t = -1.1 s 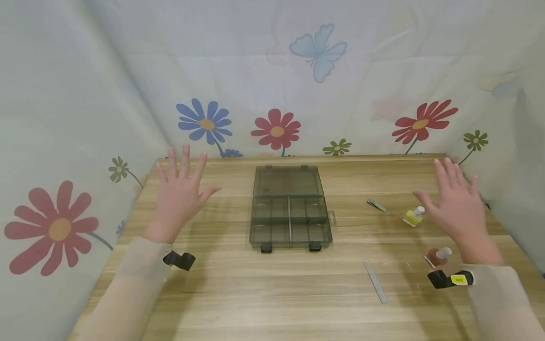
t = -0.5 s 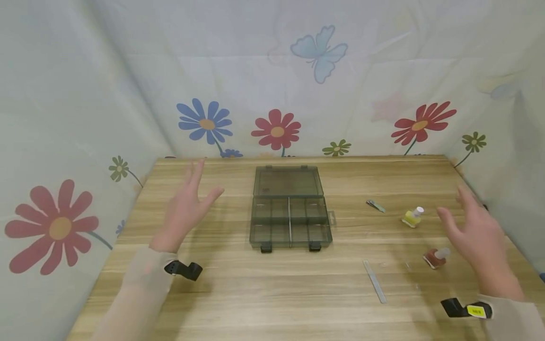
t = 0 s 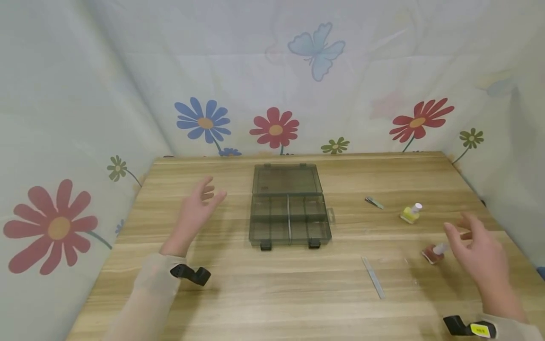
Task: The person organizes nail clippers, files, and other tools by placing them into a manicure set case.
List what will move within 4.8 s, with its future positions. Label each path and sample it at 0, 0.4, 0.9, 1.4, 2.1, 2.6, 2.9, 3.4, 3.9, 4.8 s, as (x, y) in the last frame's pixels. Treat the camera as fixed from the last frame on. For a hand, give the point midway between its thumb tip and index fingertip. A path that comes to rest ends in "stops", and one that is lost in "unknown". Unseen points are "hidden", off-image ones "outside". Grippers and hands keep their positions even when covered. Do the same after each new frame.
red nail polish bottle: (434, 253) (434, 253) (437, 253) (436, 252) (426, 233) (404, 216) (388, 209) (369, 201) (349, 195) (319, 194)
left hand: (215, 184) (231, 197) (243, 208) (248, 213) stops
right hand: (445, 218) (436, 235) (425, 247) (421, 254) (415, 237) (394, 220) (381, 213) (362, 205) (345, 200) (317, 196)

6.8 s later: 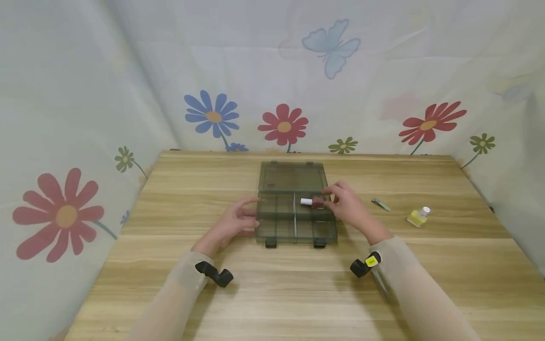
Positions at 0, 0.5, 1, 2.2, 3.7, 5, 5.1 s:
yellow nail polish bottle: (419, 217) (419, 217) (419, 217) (419, 217) (419, 212) (395, 195) (391, 193)
right hand: (317, 197) (333, 197) (353, 199) (407, 212) (409, 215) (388, 196) (383, 196)

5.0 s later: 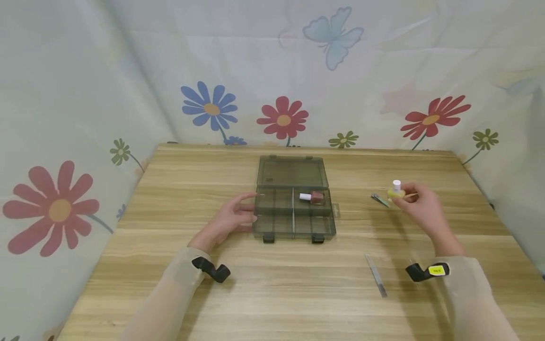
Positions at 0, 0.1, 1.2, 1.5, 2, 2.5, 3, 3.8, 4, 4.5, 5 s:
yellow nail polish bottle: (396, 192) (392, 190) (353, 189) (339, 190) (322, 197) (316, 201) (316, 206) stops
right hand: (388, 193) (384, 193) (346, 190) (333, 192) (317, 198) (311, 201) (321, 197) (347, 193) (353, 193) (365, 193) (371, 196)

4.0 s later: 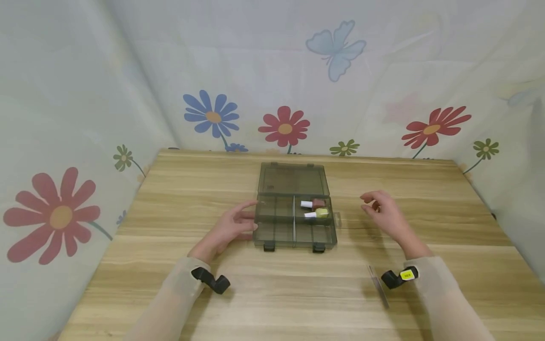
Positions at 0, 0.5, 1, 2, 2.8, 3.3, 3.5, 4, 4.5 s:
nail clippers: (380, 209) (380, 209) (380, 205) (376, 205) (368, 199) (357, 195) (351, 193) (338, 191) (324, 192)
right hand: (354, 202) (366, 201) (372, 204) (369, 206) (361, 201) (351, 197) (346, 194) (332, 193) (319, 193)

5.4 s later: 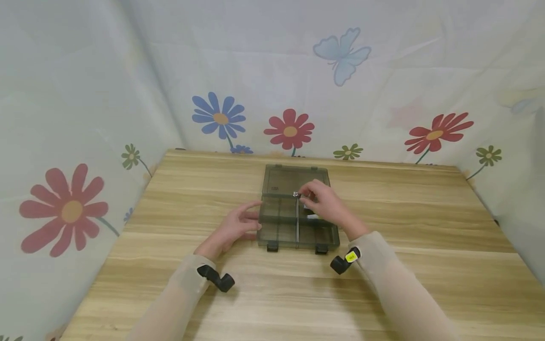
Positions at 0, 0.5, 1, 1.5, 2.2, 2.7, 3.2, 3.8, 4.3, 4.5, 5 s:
nail clippers: (298, 195) (283, 200) (278, 206) (282, 214) stops
right hand: (294, 197) (279, 201) (274, 205) (280, 203) (298, 202) (314, 209) (329, 221) (349, 232) (364, 247) (366, 252) (371, 270)

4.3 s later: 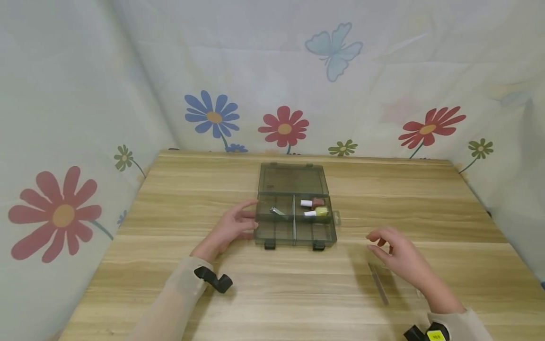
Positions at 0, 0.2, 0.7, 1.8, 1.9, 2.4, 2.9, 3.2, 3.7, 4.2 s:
metal nail file: (378, 283) (378, 283) (378, 283) (370, 273) (369, 272) (367, 266) (361, 247) (354, 238) (332, 225) (313, 219)
right hand: (359, 242) (362, 247) (367, 265) (364, 274) (363, 273) (359, 265) (355, 250) (347, 240) (329, 230) (310, 223)

